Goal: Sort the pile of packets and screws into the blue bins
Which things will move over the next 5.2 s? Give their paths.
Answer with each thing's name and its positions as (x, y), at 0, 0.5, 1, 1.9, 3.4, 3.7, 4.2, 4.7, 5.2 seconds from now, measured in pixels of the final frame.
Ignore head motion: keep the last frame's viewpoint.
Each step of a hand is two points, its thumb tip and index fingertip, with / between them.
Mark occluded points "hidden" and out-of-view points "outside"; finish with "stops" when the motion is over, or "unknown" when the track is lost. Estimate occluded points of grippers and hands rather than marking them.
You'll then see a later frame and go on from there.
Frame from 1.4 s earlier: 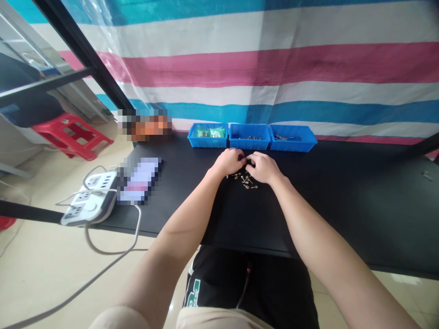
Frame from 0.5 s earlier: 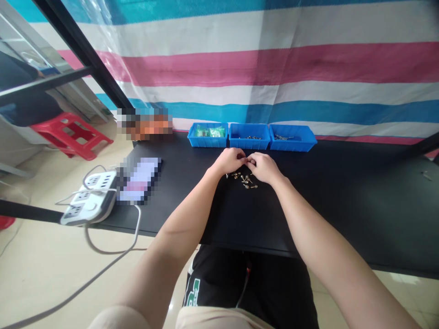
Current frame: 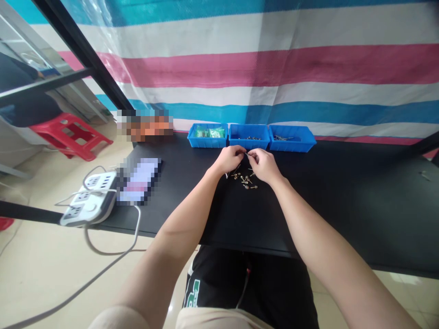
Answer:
small screw: (246, 154) (248, 152) (248, 151) (257, 137) hidden hidden hidden hidden hidden
left hand: (242, 155)/(247, 154) (246, 152)/(246, 155) (245, 152)/(244, 154) (244, 154)/(243, 152) (244, 165)/(244, 167) (241, 167)/(244, 168) (243, 157)/(247, 156) (247, 154)/(248, 152) (246, 154)/(252, 151)
right hand: (250, 156)/(247, 156) (249, 156)/(246, 155) (249, 159)/(245, 150) (250, 158)/(257, 133) (248, 159)/(252, 167) (248, 157)/(250, 167) (248, 154)/(248, 158) (250, 153)/(250, 159) (255, 149)/(254, 154)

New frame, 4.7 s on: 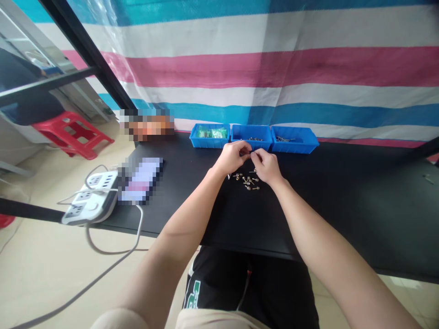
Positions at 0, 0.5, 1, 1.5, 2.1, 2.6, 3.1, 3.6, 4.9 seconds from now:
long silver screw: (250, 153) (253, 152) (251, 150) (253, 151) (282, 137) (285, 138) hidden hidden hidden
pile of small brass screws: (247, 181) (247, 181) (247, 181) (247, 181) (247, 181) (247, 181) (247, 181) (244, 179) (244, 169)
left hand: (250, 155)/(250, 153) (249, 154)/(254, 152) (252, 150)/(252, 149) (252, 148)/(248, 147) (251, 158)/(249, 156) (250, 159)/(247, 159) (240, 157)/(241, 159) (228, 142)/(231, 144) (233, 150)/(230, 158)
right hand: (252, 153)/(252, 160) (257, 150)/(256, 155) (253, 153)/(250, 153) (255, 151)/(253, 154) (285, 143)/(283, 145) (287, 141)/(285, 146) (252, 154)/(258, 161) (238, 174)/(237, 165) (244, 151)/(241, 159)

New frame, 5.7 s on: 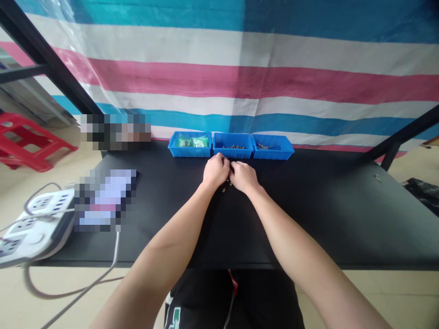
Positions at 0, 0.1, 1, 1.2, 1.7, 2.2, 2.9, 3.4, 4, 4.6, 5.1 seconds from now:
small screw: hidden hidden hidden hidden (230, 166) (234, 160) (225, 159) (233, 148) hidden hidden hidden
left hand: (224, 159)/(226, 162) (224, 158)/(226, 162) (227, 163)/(227, 166) (226, 164)/(226, 167) (226, 163)/(227, 165) (230, 165)/(236, 161) (225, 163)/(225, 149) (224, 162)/(225, 153) (220, 164)/(222, 160) (219, 167)/(218, 167) (216, 166)/(216, 166)
right hand: (228, 169)/(228, 171) (228, 169)/(228, 172) (229, 170)/(230, 174) (228, 170)/(231, 174) (229, 169)/(229, 173) (233, 160)/(231, 164) (226, 167)/(222, 160) (229, 166)/(231, 146) (230, 167)/(238, 145) (230, 166)/(231, 159) (225, 174)/(225, 173)

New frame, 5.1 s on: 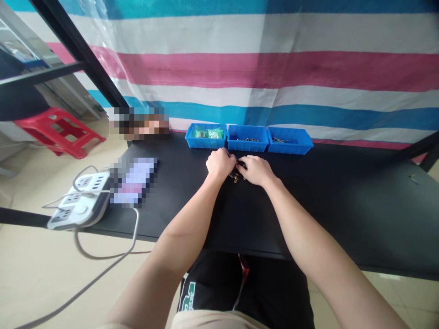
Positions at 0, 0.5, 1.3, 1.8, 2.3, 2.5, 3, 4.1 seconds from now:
small screw: hidden hidden (242, 157) (248, 153) (243, 151) (241, 148) (240, 146) (259, 136)
left hand: (230, 157)/(229, 157) (233, 158)/(233, 159) (240, 152)/(239, 165) (247, 154)/(248, 155) (241, 152)/(242, 149) (239, 150)/(240, 144) (238, 149)/(237, 143) (231, 140)/(232, 148)
right hand: (238, 165)/(238, 164) (239, 165)/(239, 165) (240, 158)/(244, 160) (247, 156)/(246, 145) (243, 156)/(242, 147) (241, 157)/(240, 147) (241, 160)/(239, 146) (253, 157)/(258, 132)

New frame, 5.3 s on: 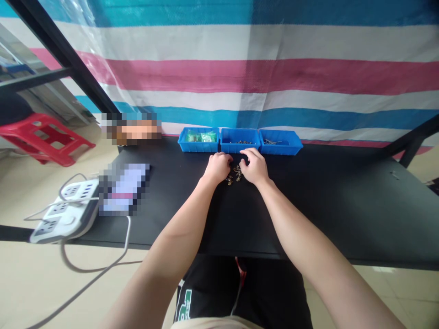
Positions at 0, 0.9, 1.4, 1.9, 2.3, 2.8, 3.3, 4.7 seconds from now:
small screw: hidden (236, 158) (238, 155) (238, 154) (235, 150) (231, 151) (229, 149) (238, 141)
left hand: (226, 162)/(233, 161) (234, 155)/(236, 150) (235, 156)/(240, 154) (235, 153)/(238, 156) (233, 155)/(233, 153) (229, 155)/(231, 147) (226, 152)/(229, 145) (227, 155)/(230, 151)
right hand: (243, 160)/(238, 152) (236, 159)/(235, 160) (239, 155)/(237, 158) (239, 154)/(237, 156) (237, 161)/(233, 148) (235, 165)/(229, 150) (234, 166)/(226, 150) (229, 163)/(233, 143)

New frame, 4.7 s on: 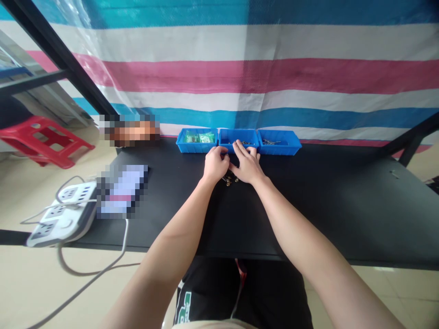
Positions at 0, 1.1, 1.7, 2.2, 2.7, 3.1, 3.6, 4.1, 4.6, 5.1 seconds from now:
left hand: (225, 156)/(229, 152) (226, 165)/(228, 166) (228, 163)/(232, 162) (228, 158)/(235, 156) (231, 158)/(236, 158) (228, 154)/(232, 152) (238, 155)/(243, 149) (229, 151)/(230, 141) (228, 157)/(224, 135) (228, 159)/(225, 141)
right hand: (228, 164)/(231, 144) (232, 167)/(231, 167) (233, 161)/(231, 164) (237, 158)/(232, 151) (237, 159)/(232, 151) (234, 158)/(231, 156) (240, 155)/(236, 154) (237, 154)/(238, 151) (236, 156)/(236, 154) (236, 159)/(236, 156)

